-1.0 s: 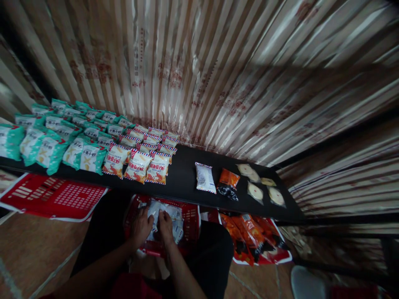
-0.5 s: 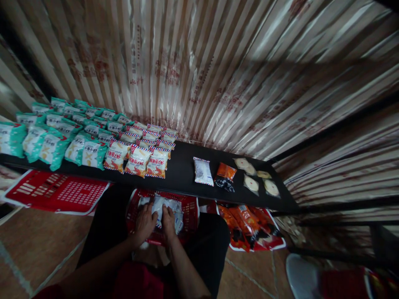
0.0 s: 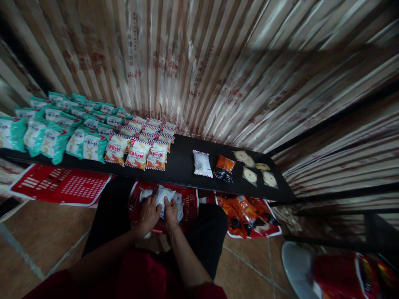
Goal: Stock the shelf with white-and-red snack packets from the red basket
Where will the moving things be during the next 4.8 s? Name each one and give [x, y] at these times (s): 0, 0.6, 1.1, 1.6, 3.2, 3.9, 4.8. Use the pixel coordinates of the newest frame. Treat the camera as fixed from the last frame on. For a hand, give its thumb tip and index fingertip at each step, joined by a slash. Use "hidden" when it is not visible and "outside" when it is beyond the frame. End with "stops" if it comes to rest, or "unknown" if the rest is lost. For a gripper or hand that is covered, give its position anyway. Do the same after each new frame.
white-and-red snack packet: [162, 201] [166, 200] [163, 206] [162, 204] [157, 214] [159, 212] [182, 182]
left hand: [158, 204]/[156, 195] [162, 209]/[165, 198] [162, 220]/[164, 201] [160, 216]/[160, 198] [159, 213]/[164, 210] [166, 200]/[161, 204] [183, 176]/[181, 175]
right hand: [167, 197]/[167, 196] [166, 200]/[166, 202] [168, 201]/[165, 203] [166, 200]/[163, 201] [166, 207]/[162, 206] [164, 209]/[163, 211] [190, 181]/[184, 185]

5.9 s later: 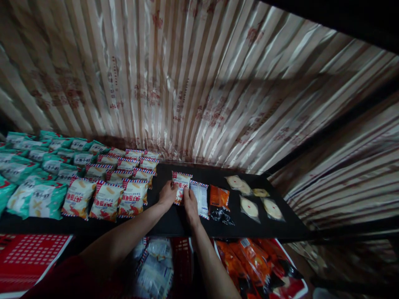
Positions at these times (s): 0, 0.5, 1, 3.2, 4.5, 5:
white-and-red snack packet: [180, 187] [175, 171] [171, 164] [165, 165] stops
left hand: [176, 184]/[175, 183] [170, 174]/[170, 172] [169, 173]/[168, 167] [166, 193]/[169, 191] [149, 272]/[152, 267] [139, 276]/[144, 263]
right hand: [186, 187]/[181, 188] [177, 175]/[176, 178] [174, 167]/[175, 168] [167, 190]/[166, 185] [158, 272]/[159, 260] [161, 274]/[163, 264]

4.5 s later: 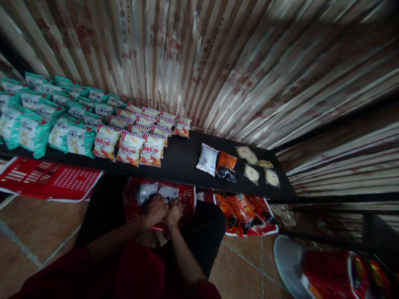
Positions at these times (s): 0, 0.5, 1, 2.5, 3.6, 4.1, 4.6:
left hand: [164, 204]/[166, 202] [156, 206]/[159, 199] [155, 200]/[157, 200] [151, 196]/[150, 194] [157, 224]/[164, 209] [155, 221]/[163, 208] [151, 218]/[162, 205]
right hand: [170, 205]/[170, 199] [172, 207]/[173, 202] [175, 197]/[176, 201] [172, 201]/[172, 203] [171, 203]/[172, 204] unknown

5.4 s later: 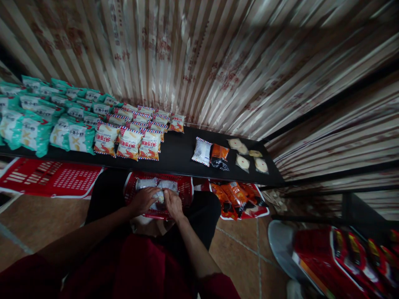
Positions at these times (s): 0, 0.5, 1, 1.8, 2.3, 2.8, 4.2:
white-and-red snack packet: [158, 198] [158, 198] [158, 199] [164, 191] [167, 184] [167, 177] [178, 153]
left hand: [157, 199]/[163, 193] [158, 196]/[162, 191] [161, 192]/[158, 192] [163, 186]/[161, 185] [166, 189]/[164, 182] [166, 180]/[165, 174] [172, 158]/[171, 153]
right hand: [165, 192]/[162, 191] [160, 197]/[161, 192] [165, 193]/[163, 196] [174, 186]/[167, 190] unknown

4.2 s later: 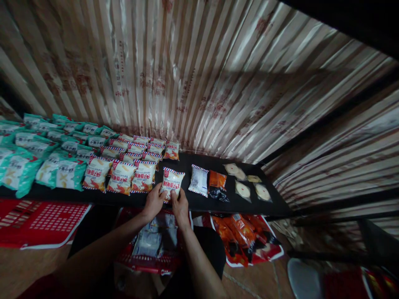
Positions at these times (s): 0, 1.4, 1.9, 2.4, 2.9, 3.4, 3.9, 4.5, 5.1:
white-and-red snack packet: [171, 184] [174, 166] [173, 163] [172, 160] [172, 160] [172, 159] [172, 159] [169, 162] [169, 162]
left hand: [165, 191]/[165, 185] [167, 188]/[168, 173] [167, 183]/[169, 169] [167, 180]/[169, 167] [167, 179]/[169, 167] [167, 178]/[169, 167] [167, 178]/[169, 167] [168, 184]/[170, 174] [168, 207]/[172, 198]
right hand: [173, 190]/[174, 187] [175, 171]/[176, 169] [174, 166]/[176, 165] [174, 163]/[174, 162] [173, 166]/[179, 160] [173, 165]/[177, 159] [173, 165]/[177, 159] [174, 173]/[177, 168] [174, 196]/[170, 188]

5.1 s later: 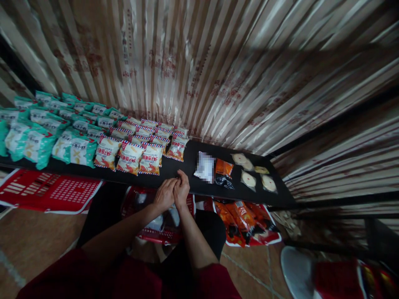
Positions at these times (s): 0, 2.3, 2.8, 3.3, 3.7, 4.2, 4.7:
white-and-red snack packet: hidden [169, 203] [166, 203] [163, 206] [162, 207] [162, 211] [160, 212]
left hand: [174, 189]/[179, 182] [158, 208]/[163, 201] [157, 204]/[157, 201] [157, 202]/[155, 202] [157, 210]/[155, 206] [157, 214]/[156, 211] [154, 216]/[148, 206]

